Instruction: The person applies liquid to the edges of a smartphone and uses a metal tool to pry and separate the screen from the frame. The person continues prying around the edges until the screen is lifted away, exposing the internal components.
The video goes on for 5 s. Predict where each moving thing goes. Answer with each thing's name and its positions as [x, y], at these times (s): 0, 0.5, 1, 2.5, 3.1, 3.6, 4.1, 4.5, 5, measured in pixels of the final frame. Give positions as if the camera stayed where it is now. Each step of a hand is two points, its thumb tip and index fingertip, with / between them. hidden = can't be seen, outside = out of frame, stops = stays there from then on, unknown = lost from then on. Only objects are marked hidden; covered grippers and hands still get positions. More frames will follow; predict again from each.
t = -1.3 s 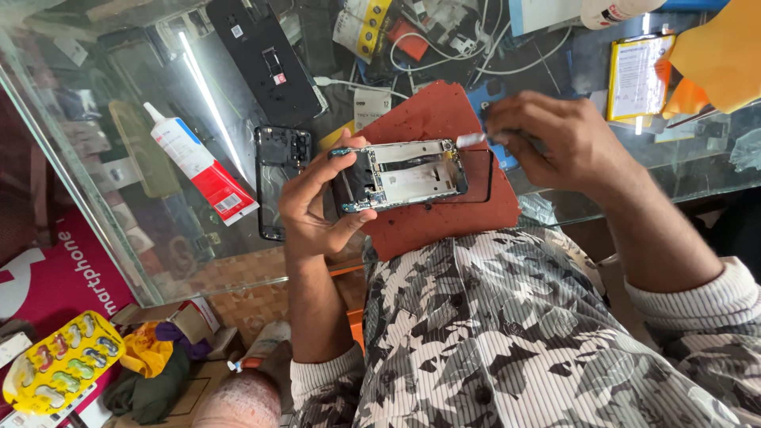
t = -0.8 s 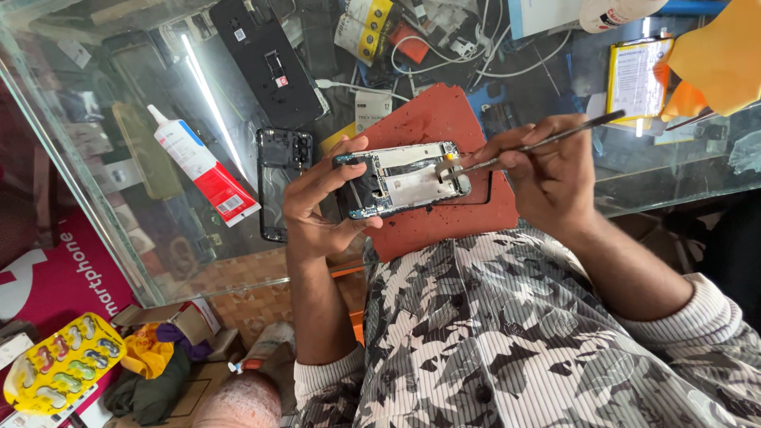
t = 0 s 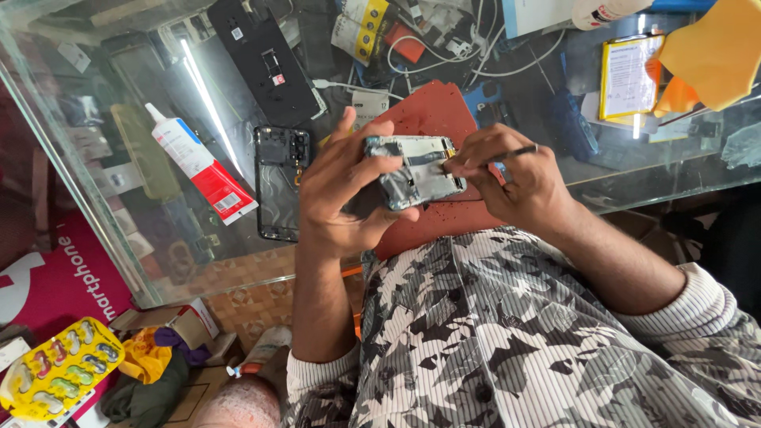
smartphone frame: [416, 170] [442, 135] [438, 146] [382, 150] [380, 152] [381, 152] [369, 139] [371, 130] [356, 113]
metal pry tool: [490, 158] [582, 107] [505, 134] [493, 129] [494, 134] [498, 136] [492, 130] [489, 132] [484, 113]
grey display panel with flex cable: hidden [422, 198] [450, 207] [519, 217] [513, 221] [516, 222] [499, 201] [495, 198] [485, 186]
left hand: [425, 214]/[395, 157] [441, 133]/[399, 80] [437, 151]/[388, 136] [308, 106]/[321, 127] [304, 105]/[318, 129] [305, 105]/[319, 138] [349, 122]/[322, 104] [354, 101]/[329, 86] [312, 76]/[289, 69]
right hand: [460, 168]/[476, 166] [553, 120]/[549, 112] [493, 152]/[503, 163] [489, 172]/[495, 172] [483, 176]/[487, 174] [489, 183]/[496, 179] [480, 172]/[480, 165] [468, 168]/[477, 160] [460, 153]/[470, 152]

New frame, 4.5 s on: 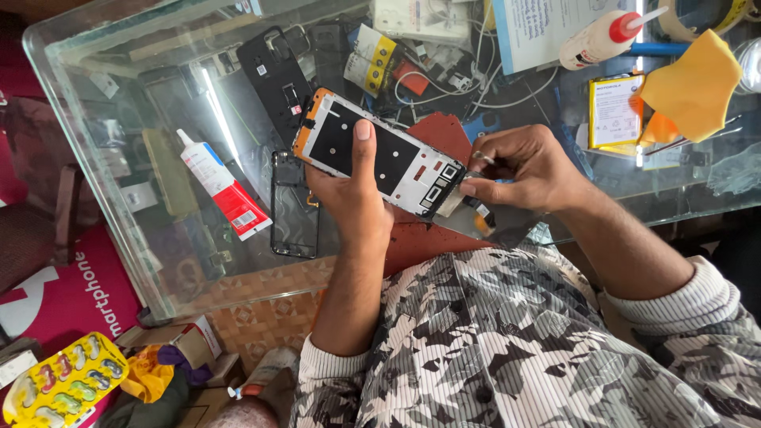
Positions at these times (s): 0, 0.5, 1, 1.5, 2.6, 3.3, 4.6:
smartphone frame: [378, 155] [364, 139] [276, 158] [277, 216] [336, 247] [345, 220] [347, 220]
metal pry tool: [486, 158] [481, 141] [583, 52] [497, 74] [489, 153] [492, 92] hidden
grey display panel with flex cable: [493, 219] [484, 208] [503, 121] [412, 86] [369, 32] stops
black-edged screen glass: [391, 216] [391, 216] [391, 216] [391, 216] [391, 216] [391, 216] [390, 163]
red rubber mat: [426, 202] [426, 202] [426, 202] [426, 202] [414, 201] [381, 149] [381, 149]
left hand: [363, 129]/[341, 115] [327, 107]/[306, 100] [240, 138]/[222, 127] [237, 202]/[236, 187] [321, 222]/[309, 213] [322, 200]/[310, 180] [335, 204]/[305, 176]
right hand: [467, 191]/[475, 183] [460, 177]/[469, 176] [541, 61]/[542, 65] [470, 86]/[478, 89] [476, 169]/[497, 171] [485, 111]/[494, 90] [438, 134]/[436, 118]

